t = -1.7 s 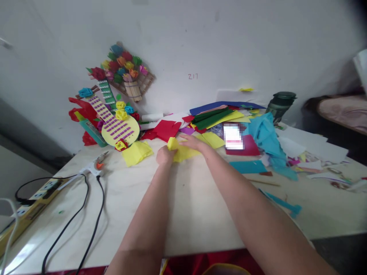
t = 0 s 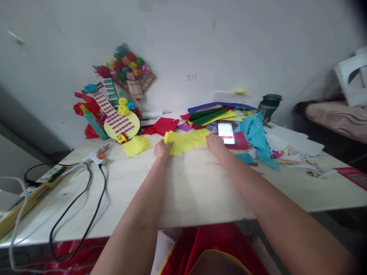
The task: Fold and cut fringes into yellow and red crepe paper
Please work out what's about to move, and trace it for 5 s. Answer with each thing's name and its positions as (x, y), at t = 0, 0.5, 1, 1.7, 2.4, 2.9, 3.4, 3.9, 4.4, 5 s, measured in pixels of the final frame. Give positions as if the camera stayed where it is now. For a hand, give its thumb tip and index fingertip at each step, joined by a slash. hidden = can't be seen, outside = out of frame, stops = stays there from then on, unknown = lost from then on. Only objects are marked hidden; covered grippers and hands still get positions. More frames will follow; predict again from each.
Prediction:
long yellow crepe paper strip: (185, 141) (178, 140) (179, 141) (178, 141) (173, 138) (173, 135) (172, 133) stops
black-handled scissors: hidden hidden (203, 134) (202, 137) (181, 141) (185, 144) (181, 146) (180, 144) stops
left hand: (172, 143)/(167, 143) (168, 142)/(163, 142) (168, 142)/(163, 144) (165, 138)/(163, 142) (164, 135)/(163, 138) (161, 132)/(161, 133) (160, 132)/(161, 132) stops
right hand: (211, 142)/(208, 140) (199, 134)/(197, 134) (209, 137)/(208, 136) (206, 140)/(204, 143) (180, 141)/(180, 144) (186, 141)/(185, 149) (183, 143)/(180, 150) (180, 142)/(177, 147) stops

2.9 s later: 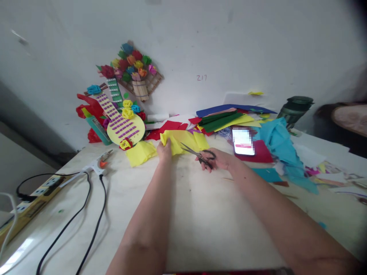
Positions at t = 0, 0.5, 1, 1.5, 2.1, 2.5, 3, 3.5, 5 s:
black-handled scissors: (198, 155) (194, 157) (192, 155) stops
right hand: (200, 153)/(197, 161) (196, 154)/(192, 161) (193, 153)/(188, 158) stops

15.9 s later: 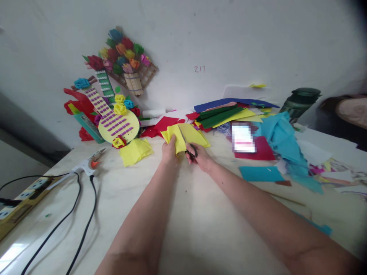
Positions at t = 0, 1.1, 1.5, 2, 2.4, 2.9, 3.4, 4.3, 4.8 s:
right hand: (187, 145)/(188, 152) (188, 141)/(188, 149) (187, 143)/(188, 150) (188, 143)/(188, 150) (186, 144)/(189, 150) (187, 144)/(187, 143) (189, 142)/(189, 149) stops

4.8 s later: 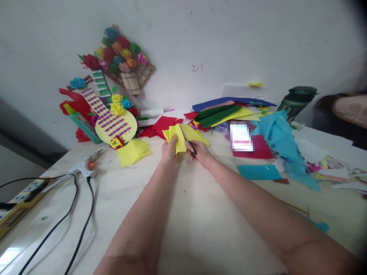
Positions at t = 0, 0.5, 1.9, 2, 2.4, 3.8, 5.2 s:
right hand: (185, 143)/(188, 149) (187, 141)/(188, 149) (189, 139)/(187, 145) (189, 139)/(188, 145) (188, 139)/(189, 146) (190, 138)/(189, 144) (190, 137)/(190, 141)

